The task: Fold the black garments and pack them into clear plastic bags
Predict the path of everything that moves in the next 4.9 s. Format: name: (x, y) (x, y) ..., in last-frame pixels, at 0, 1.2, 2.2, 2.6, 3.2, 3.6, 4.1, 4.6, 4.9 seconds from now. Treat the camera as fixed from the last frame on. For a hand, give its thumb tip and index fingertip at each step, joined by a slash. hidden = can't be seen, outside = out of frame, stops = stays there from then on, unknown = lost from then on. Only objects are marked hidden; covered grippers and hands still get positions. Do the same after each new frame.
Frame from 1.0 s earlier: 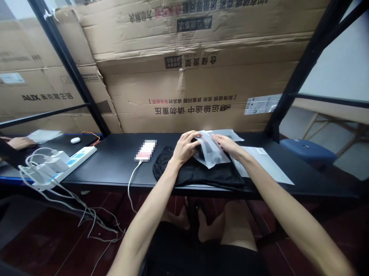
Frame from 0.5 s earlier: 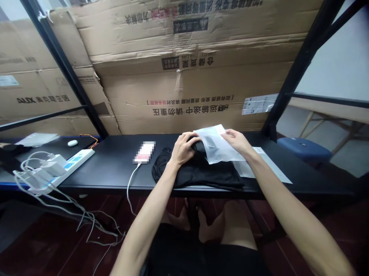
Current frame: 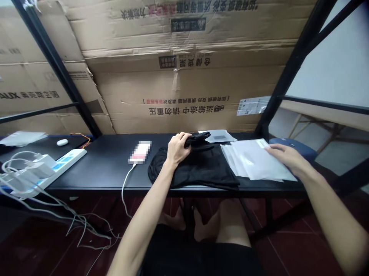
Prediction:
black garment: (197, 140) (193, 140) (196, 145) (199, 154) (201, 157) (194, 157) (192, 157) (196, 159) (196, 166)
left hand: (188, 144)/(192, 137) (186, 142)/(188, 136) (180, 139)/(181, 140) (183, 149)/(180, 147) (196, 159)/(190, 154) (171, 146)/(172, 148) (165, 148)/(167, 144) (165, 153)/(169, 150) (157, 164)/(164, 163)
right hand: (266, 148)/(266, 148) (204, 138)/(204, 143) (212, 141)/(210, 139) (214, 150)/(211, 149) (215, 152)/(215, 152) (216, 152)/(214, 152) (216, 152)/(214, 151) (222, 151)/(219, 150) (234, 169)/(230, 168)

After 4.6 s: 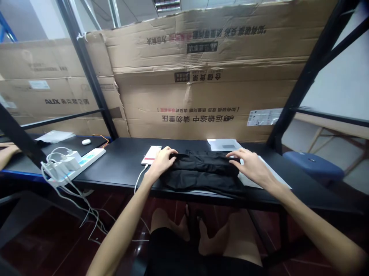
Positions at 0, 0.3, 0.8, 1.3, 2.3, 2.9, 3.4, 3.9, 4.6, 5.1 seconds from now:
frosted clear plastic bag: (225, 145) (225, 145) (225, 145) (225, 145) (225, 145) (225, 145) (222, 143) (211, 139) (204, 148) (204, 149)
black garment: (205, 164) (204, 171) (203, 171) (206, 170) (205, 168) (205, 171) stops
left hand: (175, 156)/(179, 154) (168, 166)/(174, 165) (165, 179)/(172, 181) (185, 165)/(189, 161) (198, 152)/(199, 149) (198, 157)/(197, 153) (198, 157)/(197, 153) (194, 153)/(199, 147) (195, 150)/(198, 151) (192, 149)/(195, 151)
right hand: (230, 158)/(227, 157) (242, 177)/(238, 176) (246, 191)/(240, 190) (236, 169)/(230, 166) (214, 158)/(212, 153) (212, 159)/(214, 155) (235, 149)/(231, 145) (221, 139)/(218, 140) (214, 154)/(206, 147) (215, 155)/(205, 147)

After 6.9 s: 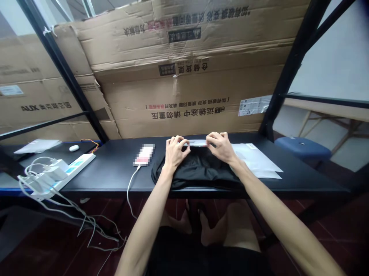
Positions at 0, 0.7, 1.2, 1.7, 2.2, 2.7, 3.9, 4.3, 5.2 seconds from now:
frosted clear plastic bag: (197, 143) (200, 141) (197, 144) (196, 148) (206, 156) (225, 145) (241, 157) (247, 159) (247, 159)
black garment: hidden (198, 143) (194, 149) (191, 152) (195, 157) (201, 151) (195, 145) (193, 144) (187, 152)
left hand: (188, 146)/(189, 145) (187, 147)/(191, 144) (191, 153)/(193, 144) (186, 150)/(190, 147) (191, 152)/(200, 149) (190, 150)/(198, 144) (183, 147)/(188, 138) (182, 145)/(187, 137) (183, 153)/(184, 152)
right hand: (206, 143)/(207, 146) (212, 140)/(213, 142) (204, 147)/(205, 149) (199, 157)/(201, 154) (203, 142)/(200, 145) (226, 135)/(226, 133) (238, 155)/(241, 151) (219, 141)/(215, 145) (193, 153)/(192, 147)

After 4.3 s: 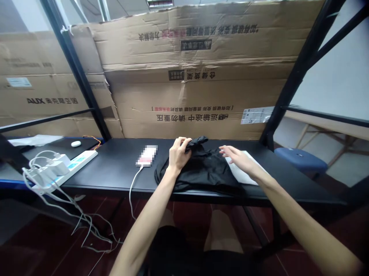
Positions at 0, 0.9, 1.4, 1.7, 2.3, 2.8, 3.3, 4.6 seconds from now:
black garment: (197, 148) (191, 155) (191, 159) (191, 159) (193, 160) (195, 161) (191, 161) (193, 170)
left hand: (186, 149)/(191, 141) (187, 157)/(187, 155) (176, 153)/(178, 155) (174, 156)/(172, 159) (177, 159)/(174, 158) (198, 165)/(188, 155) (164, 154)/(165, 150) (158, 177)/(163, 178)
right hand: (223, 147)/(218, 150) (197, 157)/(196, 151) (206, 155)/(205, 150) (211, 158)/(208, 153) (214, 158)/(209, 156) (205, 163)/(203, 160) (212, 158)/(207, 157) (237, 184)/(232, 183)

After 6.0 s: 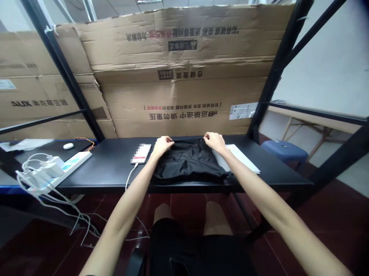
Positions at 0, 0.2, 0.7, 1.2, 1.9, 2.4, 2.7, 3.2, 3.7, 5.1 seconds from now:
left hand: (173, 144)/(172, 143) (176, 143)/(176, 137) (185, 152)/(188, 150) stops
right hand: (206, 137)/(205, 140) (203, 139)/(204, 138) (192, 157)/(190, 151) (193, 156)/(191, 151) stops

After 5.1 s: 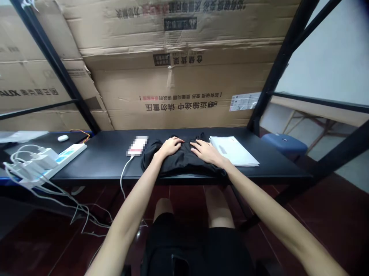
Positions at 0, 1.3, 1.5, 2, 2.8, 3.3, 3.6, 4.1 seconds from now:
left hand: (180, 144)/(183, 142) (181, 145)/(184, 143) (181, 145)/(184, 143) (173, 137)/(175, 136) (170, 137)/(174, 136) (165, 144)/(173, 144) (165, 148)/(174, 147) (163, 152)/(169, 153)
right hand: (192, 149)/(191, 143) (193, 149)/(191, 143) (193, 149)/(191, 143) (200, 136)/(200, 136) (205, 134)/(201, 134) (208, 145)/(199, 144) (210, 149)/(202, 150) (207, 154)/(206, 156)

